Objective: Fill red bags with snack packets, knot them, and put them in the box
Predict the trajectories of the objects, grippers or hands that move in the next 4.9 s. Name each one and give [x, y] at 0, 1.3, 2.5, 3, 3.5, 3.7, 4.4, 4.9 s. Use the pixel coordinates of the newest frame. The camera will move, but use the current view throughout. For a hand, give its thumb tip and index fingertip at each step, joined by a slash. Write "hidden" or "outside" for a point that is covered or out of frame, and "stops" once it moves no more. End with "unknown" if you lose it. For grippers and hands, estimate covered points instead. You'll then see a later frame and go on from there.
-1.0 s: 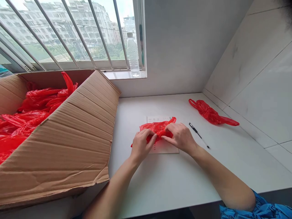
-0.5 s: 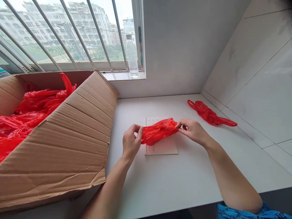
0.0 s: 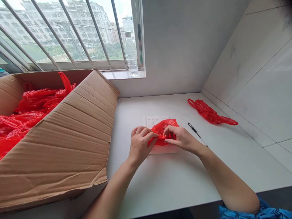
red plastic bag with snacks: [163, 130] [159, 137] [163, 136] [165, 134] [162, 133] [161, 135] [162, 137] [162, 138]
red and white snack packet: hidden hidden hidden [170, 134] [167, 134] [166, 133] [163, 133] [161, 133]
left hand: [155, 137]/[158, 138] [138, 141]/[143, 146] [164, 150]/[160, 152] [153, 145]/[149, 132] [157, 140]/[159, 137] [155, 144]/[151, 130] [159, 140]/[153, 132] [156, 146]/[153, 132]
right hand: [165, 140]/[167, 139] [168, 148]/[165, 148] [169, 138]/[170, 142] [171, 141]/[172, 128] [163, 135]/[163, 132] [162, 137]/[165, 132] [165, 135]/[166, 134] [166, 137]/[164, 134]

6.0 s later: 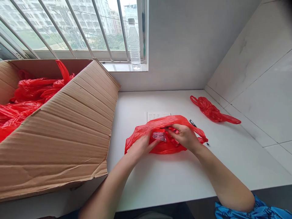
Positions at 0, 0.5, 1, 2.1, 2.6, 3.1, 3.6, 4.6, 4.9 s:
red and white snack packet: [162, 130] [163, 129] [165, 134] [163, 130] [163, 132] [162, 131] [162, 131] [163, 135] [165, 137]
left hand: [158, 140]/[155, 137] [159, 133]/[155, 141] [163, 136]/[158, 139] [158, 130]/[152, 135] [157, 129]/[152, 140] [157, 129]/[152, 139] [157, 129]/[153, 140] [159, 132]/[158, 136] [160, 133]/[159, 138]
right hand: [167, 129]/[165, 131] [171, 125]/[174, 132] [169, 126]/[171, 130] [168, 128]/[169, 135] [167, 129]/[168, 136] [167, 129]/[168, 136] [165, 131]/[166, 141] [164, 136]/[167, 145] [165, 132]/[168, 138]

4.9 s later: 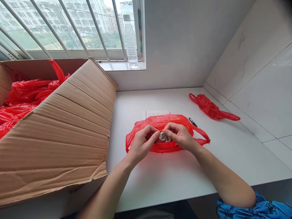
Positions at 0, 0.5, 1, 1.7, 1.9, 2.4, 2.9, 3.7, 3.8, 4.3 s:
red plastic bag with snacks: [164, 133] [164, 133] [164, 133] [164, 133] [164, 133] [164, 133] [164, 133] [165, 135] [165, 135] [169, 138]
left hand: [159, 133]/[158, 137] [162, 134]/[153, 142] [161, 134]/[154, 142] [160, 134]/[158, 143] [160, 134]/[158, 143] [160, 133]/[158, 142] [160, 133]/[158, 142] [157, 133]/[158, 124] [155, 135]/[160, 127] [134, 156]/[118, 135]
right hand: [164, 131]/[167, 137] [165, 128]/[171, 135] [168, 124]/[172, 134] [164, 130]/[167, 136] [164, 131]/[167, 136] [166, 128]/[170, 136] [166, 126]/[171, 136] [169, 126]/[175, 136] [173, 129]/[174, 137] [220, 148]/[225, 139]

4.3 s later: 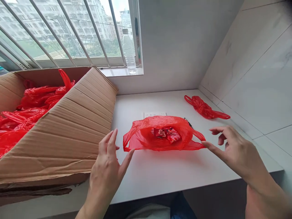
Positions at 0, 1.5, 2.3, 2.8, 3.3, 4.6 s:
red plastic bag with snacks: [161, 134] [180, 124] [170, 129] [163, 130] [162, 143] outside
open cardboard box with printed numbers: hidden hidden [40, 111] [40, 111] [40, 111] outside
left hand: [131, 151]/[117, 133] [181, 97]/[184, 92] [174, 111]/[172, 105] [143, 109]/[143, 108] [80, 114]/[73, 101] outside

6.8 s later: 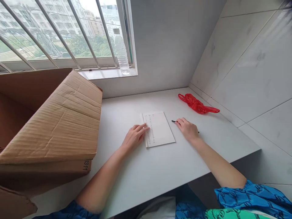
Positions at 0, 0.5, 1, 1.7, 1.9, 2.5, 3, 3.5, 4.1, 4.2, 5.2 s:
black and clear pen: [185, 127] [190, 125] [166, 120] [164, 120] [164, 119] [164, 120] [164, 120] [164, 120] [165, 119] [164, 120] [188, 124]
white paper notepad: [158, 128] [160, 134] [158, 139] [158, 136] stops
left hand: [144, 132]/[150, 129] [146, 139]/[152, 135] [148, 139]/[152, 139] [147, 137]/[150, 139] [147, 137]/[150, 139] [147, 136]/[150, 138] [147, 136]/[150, 138] [147, 136]/[150, 138] [147, 136]/[150, 138] [147, 136]/[150, 138] [145, 132]/[148, 134]
right hand: [177, 123]/[178, 123] [187, 126]/[184, 126] [156, 119]/[156, 121] [155, 121]/[157, 124] [155, 121]/[157, 124] [155, 121]/[157, 124] [156, 120]/[158, 124] [156, 121]/[157, 125] [156, 120]/[158, 124] [156, 120]/[158, 124] [188, 121]/[183, 116]

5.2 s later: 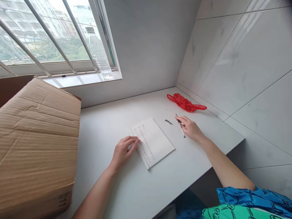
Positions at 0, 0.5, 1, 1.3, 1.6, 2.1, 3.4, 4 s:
knotted red plastic bag: [184, 103] [184, 103] [184, 103] [184, 103] [184, 103] [184, 103] [138, 152] [137, 147]
black and clear pen: [181, 126] [181, 132] [179, 127] [173, 120] [176, 122] [174, 126] hidden [188, 138]
black pen cap: [169, 122] [169, 122] [170, 122] [166, 115] [173, 114] [169, 122] hidden hidden
left hand: [137, 142]/[141, 143] [137, 142]/[141, 141] [137, 142]/[141, 142] [136, 143]/[141, 143] [137, 142]/[141, 142] [136, 142]/[141, 142] [121, 134]/[125, 132] [124, 143]/[125, 138]
right hand: [180, 123]/[175, 119] [178, 127]/[175, 121] [177, 128]/[171, 122] [171, 121]/[166, 116] [177, 113]/[171, 109] [171, 124]/[167, 126] [152, 133]/[154, 135] [158, 122]/[154, 123]

